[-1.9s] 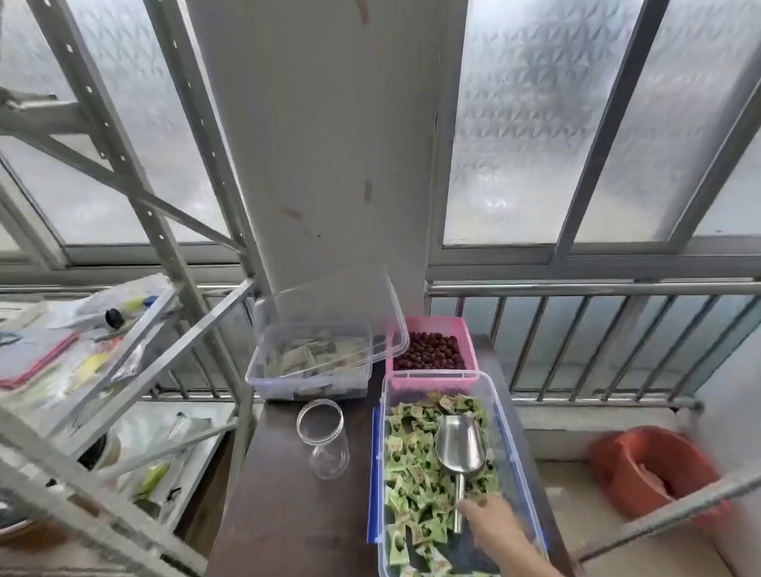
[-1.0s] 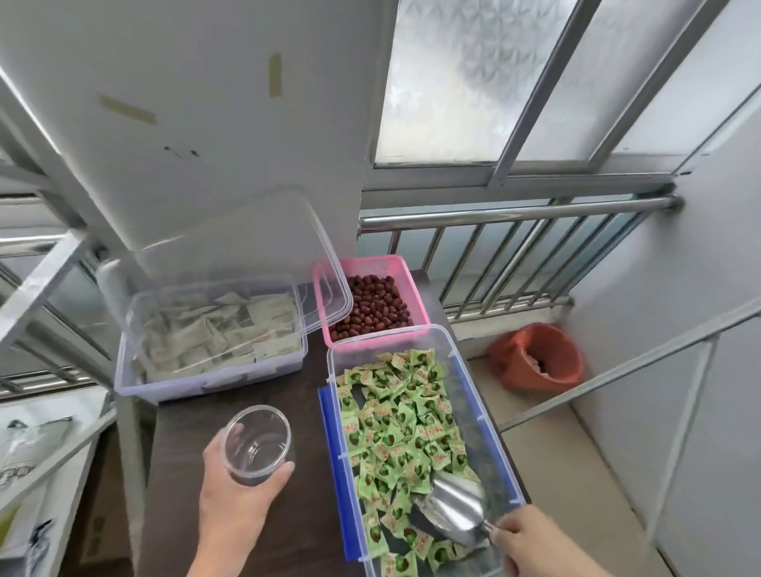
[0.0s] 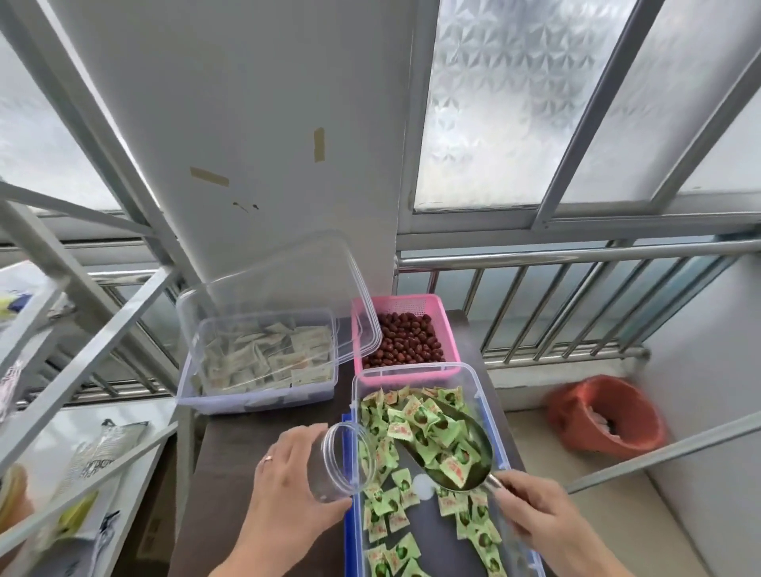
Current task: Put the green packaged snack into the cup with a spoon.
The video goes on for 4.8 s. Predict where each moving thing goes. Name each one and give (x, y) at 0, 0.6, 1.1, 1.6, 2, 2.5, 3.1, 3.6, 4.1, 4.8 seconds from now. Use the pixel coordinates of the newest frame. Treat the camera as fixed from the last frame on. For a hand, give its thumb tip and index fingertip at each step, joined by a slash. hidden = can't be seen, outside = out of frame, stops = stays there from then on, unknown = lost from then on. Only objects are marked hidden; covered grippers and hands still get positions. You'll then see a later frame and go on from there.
transparent plastic cup: (340, 462) (350, 470) (308, 473) (295, 495) (304, 487) (355, 479) (372, 481) (330, 465) (313, 469) (331, 521)
metal scoop: (452, 450) (445, 454) (431, 556) (388, 439) (405, 467) (465, 473) (464, 478) (485, 438) (441, 506) (422, 435)
scooped bunch of green snack packets: (442, 441) (357, 468) (310, 480) (296, 503) (304, 493) (344, 487) (386, 475) (336, 456) (315, 464) (328, 517)
left hand: (353, 508)/(333, 430) (373, 514)/(348, 437) (343, 517)/(300, 448) (326, 553)/(291, 471) (334, 543)/(302, 457) (374, 526)/(356, 441) (391, 531)/(374, 445) (373, 524)/(345, 445) (359, 519)/(301, 443) outside/(317, 479)
right hand: (494, 497)/(485, 505) (512, 455)/(541, 474) outside (396, 472)/(389, 494) (427, 506)/(428, 531) (519, 501)/(520, 521) (526, 473)/(568, 478) (552, 474)/(576, 515) (455, 546)/(448, 576) (431, 466)/(433, 488)

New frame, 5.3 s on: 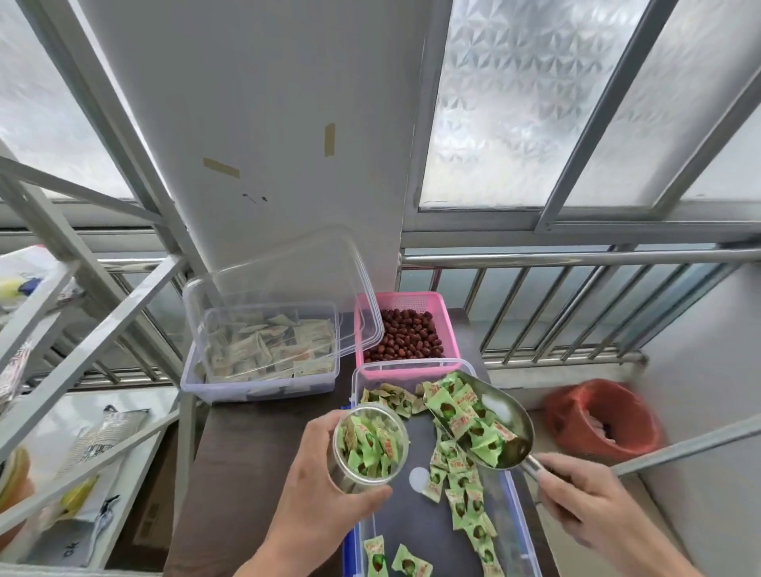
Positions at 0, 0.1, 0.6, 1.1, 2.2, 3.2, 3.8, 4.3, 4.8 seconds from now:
transparent plastic cup: (366, 450) (378, 441) (395, 443) (324, 428) (315, 478) (391, 441) (386, 441) (312, 436) (296, 475)
metal scoop: (485, 425) (508, 416) (480, 418) (471, 529) (412, 443) (491, 407) (458, 428) (451, 531) (398, 437)
scooped bunch of green snack packets: (369, 446) (379, 437) (402, 435) (325, 423) (315, 473) (393, 436) (385, 436) (312, 432) (296, 470)
left hand: (388, 506)/(360, 422) (397, 495)/(368, 414) (411, 490)/(389, 415) (361, 480)/(318, 405) (352, 539)/(307, 455) (411, 491)/(381, 415) (414, 491)/(386, 413) (351, 480)/(302, 418) (342, 531)/(288, 455)
right hand: (532, 480)/(514, 484) (583, 467)/(562, 471) (552, 407)/(585, 424) (511, 555)/outside (439, 493)/(430, 506) (584, 406)/(585, 411) (532, 426)/(573, 453) (477, 533)/(484, 539) (411, 474)/(405, 492)

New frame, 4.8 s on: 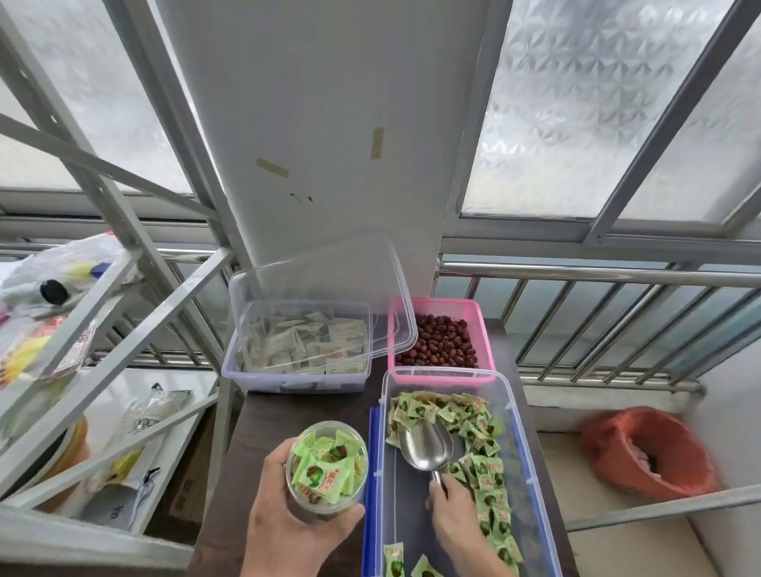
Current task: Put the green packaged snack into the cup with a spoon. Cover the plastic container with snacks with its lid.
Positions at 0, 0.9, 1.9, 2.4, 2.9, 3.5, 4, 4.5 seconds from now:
transparent plastic cup: (326, 471) (420, 449) (423, 444) (421, 449) (412, 447) (342, 435) (309, 464) (314, 467)
metal scoop: (426, 445) (518, 437) (566, 456) (490, 459) (479, 455) (505, 433) (430, 472) (430, 471)
scooped bunch of green snack packets: (326, 466) (424, 443) (425, 437) (412, 441) (403, 441) (341, 430) (307, 459) (310, 460)
left hand: (366, 533)/(320, 451) (437, 506)/(412, 422) (442, 496)/(417, 419) (445, 498)/(417, 422) (439, 497)/(409, 420) (374, 484)/(336, 416) (338, 494)/(292, 442) (239, 522)/(222, 499)
right hand: (436, 484)/(430, 501) (594, 464)/(631, 497) (657, 496)/(669, 528) (565, 487)/(609, 512) (547, 480)/(578, 502) (529, 504)/(526, 520) (429, 527)/(427, 537) (429, 369)/(438, 358)

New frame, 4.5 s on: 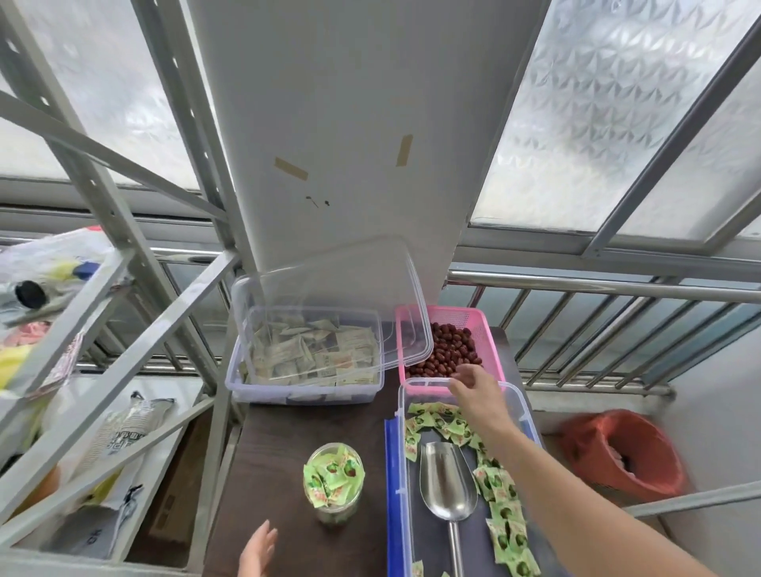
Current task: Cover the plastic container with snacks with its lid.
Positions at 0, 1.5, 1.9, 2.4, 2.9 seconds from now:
clear plastic container lid: (333, 312) (489, 487) (479, 492) (481, 491) (483, 499)
left hand: (256, 549)/(232, 523) (434, 494)/(409, 466) (423, 491)/(388, 470) (431, 511)/(363, 490) (428, 540)/(382, 507)
right hand: (450, 382)/(456, 370) (567, 537)/(578, 483) (557, 527)/(571, 487) (564, 547)/(600, 526) (554, 553)/(574, 533)

